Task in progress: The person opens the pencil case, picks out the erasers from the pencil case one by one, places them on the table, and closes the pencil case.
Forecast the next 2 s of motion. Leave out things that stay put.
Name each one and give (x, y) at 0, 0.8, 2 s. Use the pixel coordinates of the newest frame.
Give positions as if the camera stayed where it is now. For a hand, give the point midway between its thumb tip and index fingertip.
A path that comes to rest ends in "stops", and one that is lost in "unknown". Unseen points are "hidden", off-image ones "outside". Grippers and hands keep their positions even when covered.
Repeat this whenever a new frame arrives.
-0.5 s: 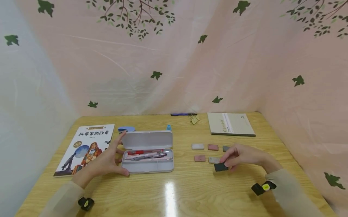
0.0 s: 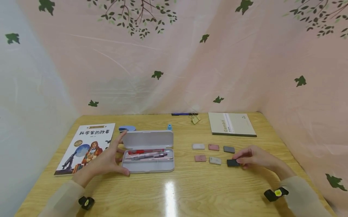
right hand: (236, 160) (235, 151) (174, 139)

